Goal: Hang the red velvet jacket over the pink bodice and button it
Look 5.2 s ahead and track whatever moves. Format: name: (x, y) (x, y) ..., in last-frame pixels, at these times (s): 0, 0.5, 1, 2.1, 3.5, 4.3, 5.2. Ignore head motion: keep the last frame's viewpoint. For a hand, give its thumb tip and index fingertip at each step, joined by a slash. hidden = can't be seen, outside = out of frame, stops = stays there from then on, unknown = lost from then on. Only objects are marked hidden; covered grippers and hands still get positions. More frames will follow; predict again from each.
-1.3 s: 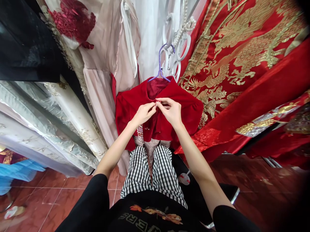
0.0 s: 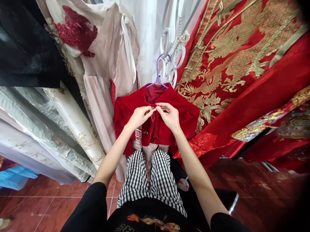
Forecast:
left hand: (155, 111)/(151, 116) (154, 116)/(154, 114) (159, 130)/(160, 130) (139, 123)/(135, 123) (140, 121)/(138, 121) (140, 129)/(138, 127) (143, 139)/(131, 131)
right hand: (156, 107)/(156, 105) (161, 124)/(160, 125) (165, 121)/(163, 123) (149, 130)/(150, 125) (141, 120)/(139, 118) (144, 130)/(144, 124) (150, 133)/(153, 130)

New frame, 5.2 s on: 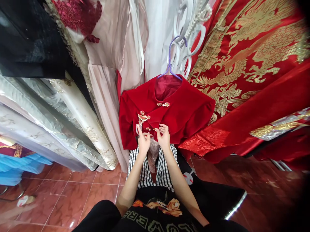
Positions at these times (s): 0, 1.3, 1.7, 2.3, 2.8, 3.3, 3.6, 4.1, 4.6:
left hand: (149, 134)/(137, 125) (150, 131)/(149, 131) (153, 134)/(151, 132) (152, 135)/(152, 132) (153, 134)/(151, 133) (134, 127)/(134, 129) (105, 133)/(109, 133) (151, 134)/(153, 128) (154, 133)/(152, 133)
right hand: (157, 128)/(160, 125) (155, 134)/(153, 131) (154, 133)/(153, 131) (153, 133)/(153, 130) (153, 137)/(153, 131) (164, 132)/(164, 131) (240, 141)/(232, 141) (158, 134)/(161, 128) (155, 133)/(157, 130)

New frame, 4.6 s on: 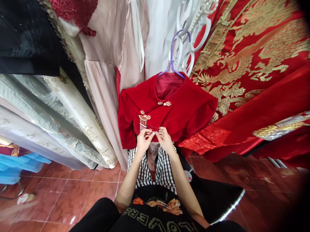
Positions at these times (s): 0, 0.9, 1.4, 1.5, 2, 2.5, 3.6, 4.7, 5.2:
red velvet jacket: (164, 110) (164, 110) (164, 110) (164, 110) (165, 111) (166, 112) (165, 113) (136, 113) (142, 141)
pink embroidered bodice: (153, 151) (153, 151) (153, 151) (153, 151) (153, 151) (153, 151) (153, 151) (174, 129) (164, 124)
left hand: (154, 133)/(152, 132) (148, 115)/(147, 113) (145, 113)/(150, 120) (148, 113)/(151, 121) (165, 104)/(166, 101) (167, 105)/(168, 107) (167, 104)/(165, 105) (134, 73)/(131, 82) unknown
right hand: (156, 132)/(157, 129) (156, 134)/(158, 131) (157, 135)/(159, 131) (160, 135)/(162, 132) (163, 135)/(163, 133) (167, 140)/(168, 136) (168, 135)/(172, 139) (193, 85)/(187, 88) (194, 83)/(188, 85)

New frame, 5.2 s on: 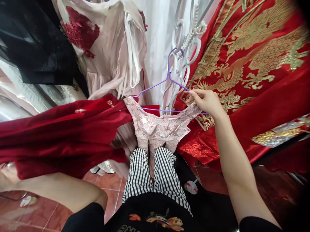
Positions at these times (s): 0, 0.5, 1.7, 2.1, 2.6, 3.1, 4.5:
red velvet jacket: (142, 146) (148, 176) (158, 179) stops
pink embroidered bodice: (160, 128) (162, 127) (163, 127) (164, 128) (171, 133) (173, 133) (165, 134)
right hand: (189, 92)/(185, 94) (188, 92)/(184, 95) (203, 98)/(200, 100) (216, 114)/(216, 116) (224, 112)/(227, 115) (228, 110)/(230, 113) (206, 92)/(205, 92)

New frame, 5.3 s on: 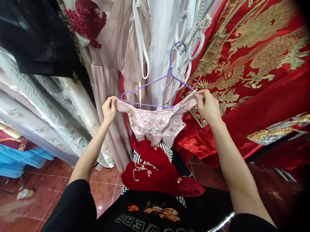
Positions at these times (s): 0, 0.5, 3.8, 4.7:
red velvet jacket: (155, 173) (155, 173) (172, 103) (167, 100)
pink embroidered bodice: (155, 124) (158, 125) (160, 128) (160, 128)
left hand: (114, 98)/(117, 99) (128, 88)/(131, 90) (162, 76)/(157, 90) (128, 92)/(129, 86)
right hand: (195, 95)/(194, 95) (196, 95)/(195, 95) (188, 88)/(186, 94) (201, 95)/(196, 91)

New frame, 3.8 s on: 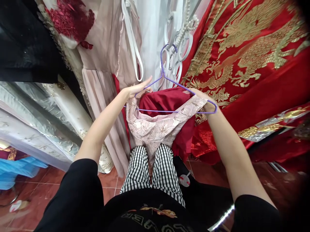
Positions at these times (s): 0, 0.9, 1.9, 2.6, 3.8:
red velvet jacket: (165, 104) (161, 101) (162, 100) (161, 115) (160, 116)
left hand: (154, 78)/(149, 92) (120, 95)/(122, 89) (117, 107)/(114, 99) (145, 100)/(139, 98) (123, 148)/(117, 154)
right hand: (180, 89)/(179, 94) (193, 95)/(188, 91) (197, 97)/(204, 89) (158, 134)/(156, 118) (185, 135)/(185, 132)

